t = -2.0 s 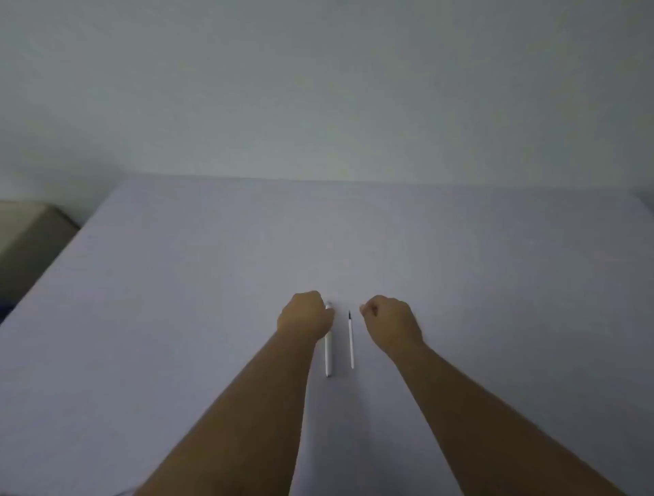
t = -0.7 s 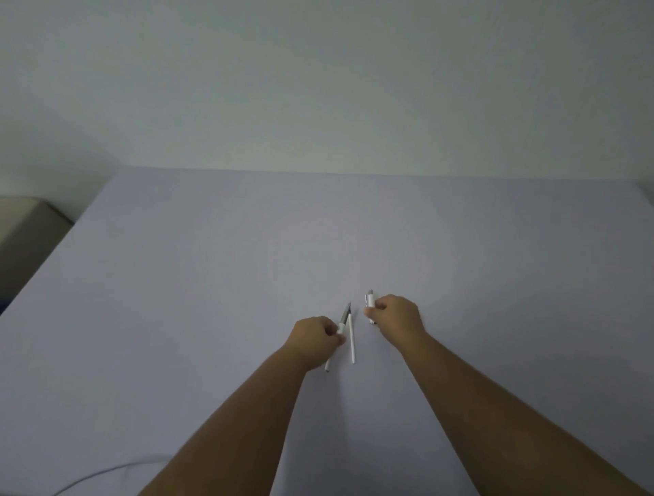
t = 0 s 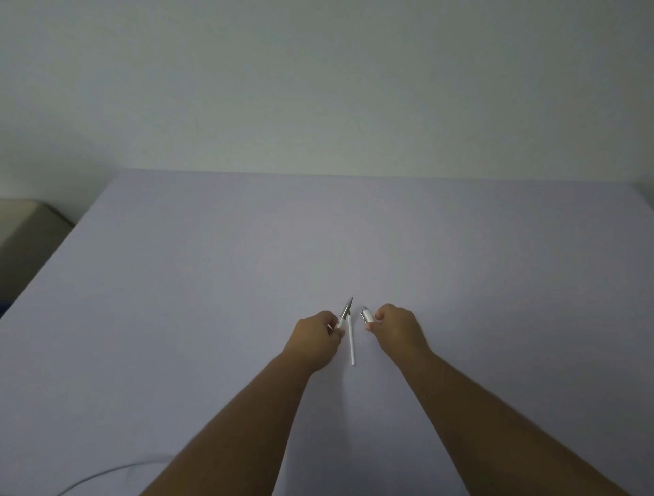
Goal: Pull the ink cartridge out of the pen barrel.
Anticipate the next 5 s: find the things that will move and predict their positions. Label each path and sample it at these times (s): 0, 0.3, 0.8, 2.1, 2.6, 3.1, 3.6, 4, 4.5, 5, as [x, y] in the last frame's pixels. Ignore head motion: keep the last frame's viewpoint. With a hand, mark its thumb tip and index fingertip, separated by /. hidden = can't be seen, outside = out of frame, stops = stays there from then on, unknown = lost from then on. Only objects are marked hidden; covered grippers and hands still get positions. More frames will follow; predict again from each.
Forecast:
white pen barrel: [336, 328] [339, 324] [346, 313] [347, 314] [346, 314] [345, 311] [346, 309] [349, 307] [343, 317] [344, 326]
silver pen tip section: [347, 308] [351, 307] [364, 296] [365, 300] [366, 298] [364, 296] [363, 292] [377, 279] [392, 269] [392, 328]
clear ink cartridge with dark tip: hidden hidden hidden hidden hidden hidden hidden [361, 292] [354, 300] [355, 313]
left hand: [339, 325]/[337, 330] [343, 320]/[340, 326] [346, 307]/[352, 314] [348, 307]/[346, 315] [344, 308]/[343, 316] [341, 307]/[340, 316] [344, 301]/[343, 309] [347, 304]/[355, 297] [343, 313]/[356, 309] [341, 324]/[354, 318]
right hand: [368, 324]/[378, 323] [356, 291]/[359, 314] [365, 287]/[357, 292] [363, 286]/[365, 297] [363, 293]/[360, 291] [362, 289]/[362, 295] [362, 287]/[360, 286] [371, 279]/[371, 271] [391, 264]/[393, 260] [398, 332]/[391, 329]

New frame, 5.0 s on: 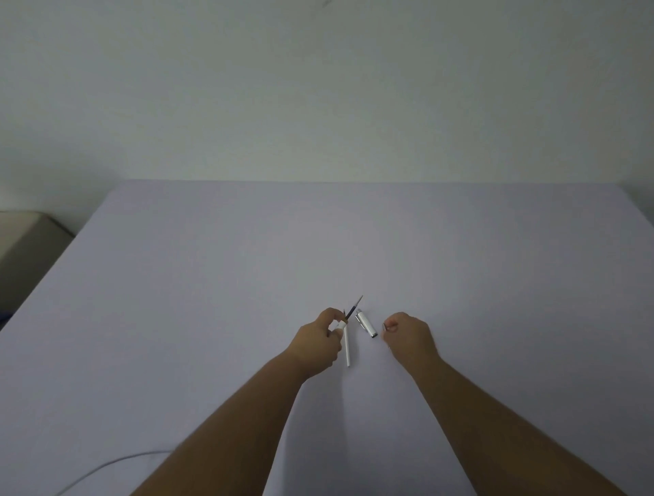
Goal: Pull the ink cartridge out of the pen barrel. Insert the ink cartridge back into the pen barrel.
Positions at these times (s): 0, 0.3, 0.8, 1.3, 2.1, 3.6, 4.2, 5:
silver pen tip section: [386, 329] [384, 333] [382, 334] [382, 334] [382, 334] [382, 334] [382, 334] [380, 307]
clear ink cartridge with dark tip: [349, 315] [355, 315] [363, 320] [398, 341] [397, 338] hidden [416, 385] [416, 385]
white ink cartridge: [346, 341] [346, 341] [346, 341] [346, 341] [346, 341] [349, 308] [353, 311] [349, 320]
left hand: [336, 326]/[348, 320] [339, 327]/[351, 323] [345, 325]/[355, 321] [338, 332]/[343, 324] [339, 332]/[341, 325] [335, 336]/[334, 329] [344, 335]/[346, 321] [342, 343]/[350, 327]
right hand: [392, 333]/[386, 330] [387, 331]/[384, 327] [370, 311]/[368, 312] [399, 323]/[397, 335] [403, 323]/[398, 332] [348, 314]/[345, 318] [372, 298]/[371, 305] [385, 327]/[390, 329]

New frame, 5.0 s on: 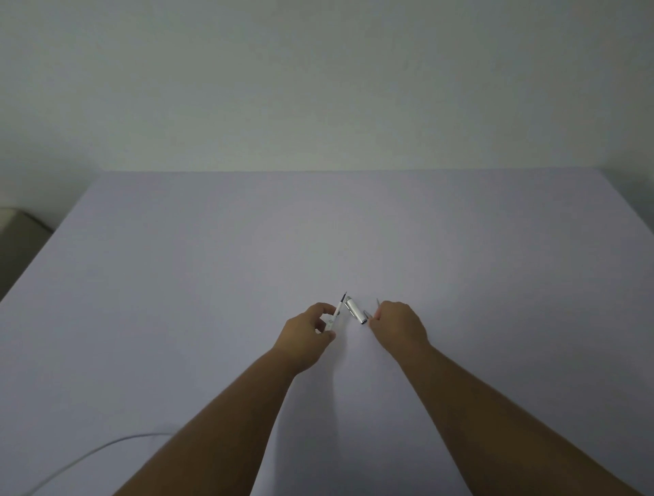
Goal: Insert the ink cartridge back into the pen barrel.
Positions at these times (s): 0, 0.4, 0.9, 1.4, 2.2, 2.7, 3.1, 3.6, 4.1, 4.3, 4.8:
white pen barrel: [329, 326] [331, 323] [335, 323] [334, 327] [335, 318] [338, 325] [337, 321] [339, 320] [337, 318] [338, 317] [347, 309]
silver pen tip section: [368, 292] [367, 277] [359, 280] [354, 287] [346, 297] [355, 293] [353, 291] [355, 290] [352, 292] [354, 291] [360, 290]
left hand: [332, 330]/[339, 314] [333, 327]/[340, 310] [339, 326]/[344, 307] [337, 328]/[337, 321] [338, 320]/[338, 315] [346, 319]/[343, 315] [347, 316]/[342, 312] [349, 315]/[343, 310] [348, 314]/[341, 310] [348, 312]/[344, 308] [354, 313]/[349, 308]
right hand: [374, 313]/[380, 315] [369, 280]/[364, 283] [358, 280]/[358, 280] [352, 286]/[350, 285] [342, 280]/[347, 296] [339, 284]/[356, 298] [343, 282]/[346, 287] [339, 283]/[353, 294] [343, 282]/[348, 290] [344, 278]/[349, 287] [347, 277]/[359, 290]

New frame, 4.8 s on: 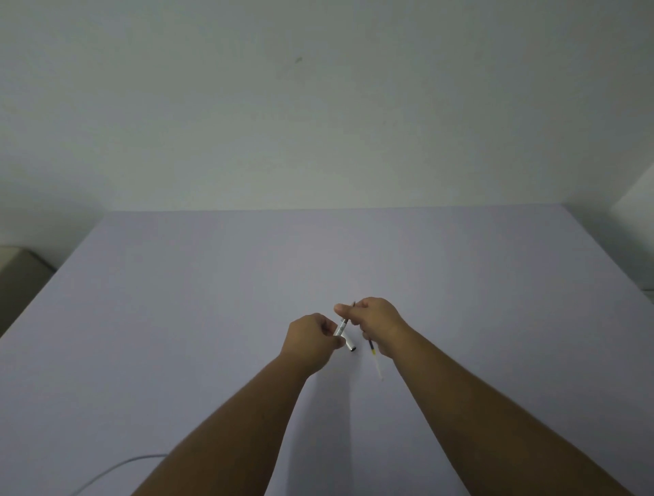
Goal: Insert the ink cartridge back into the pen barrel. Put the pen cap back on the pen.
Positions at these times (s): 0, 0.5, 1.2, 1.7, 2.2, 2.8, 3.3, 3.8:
white pen barrel: [336, 334] [333, 334] [313, 355] [318, 358] [324, 358] [332, 359] [338, 359] [338, 359]
white pen cap with clip: [348, 343] [348, 343] [341, 330] [338, 300] [333, 316] [336, 323] stops
silver pen tip section: [347, 316] [343, 314] [317, 322] [327, 325] hidden hidden hidden hidden
clear ink cartridge with dark tip: [373, 351] [373, 351] [373, 351] [373, 351] [373, 351] [370, 343] [360, 336] [358, 335]
left hand: [342, 338]/[338, 334] [338, 336]/[333, 332] [320, 347]/[315, 349] [328, 351]/[322, 351] [332, 348]/[328, 348] [339, 348]/[336, 348] [345, 345]/[338, 349] [346, 344]/[337, 352]
right hand: [336, 304]/[347, 316] [336, 304]/[344, 316] [343, 327]/[348, 326] [335, 294]/[335, 297] [328, 315]/[329, 316] [372, 335]/[377, 339] [361, 341]/[363, 345] [356, 340]/[360, 346]

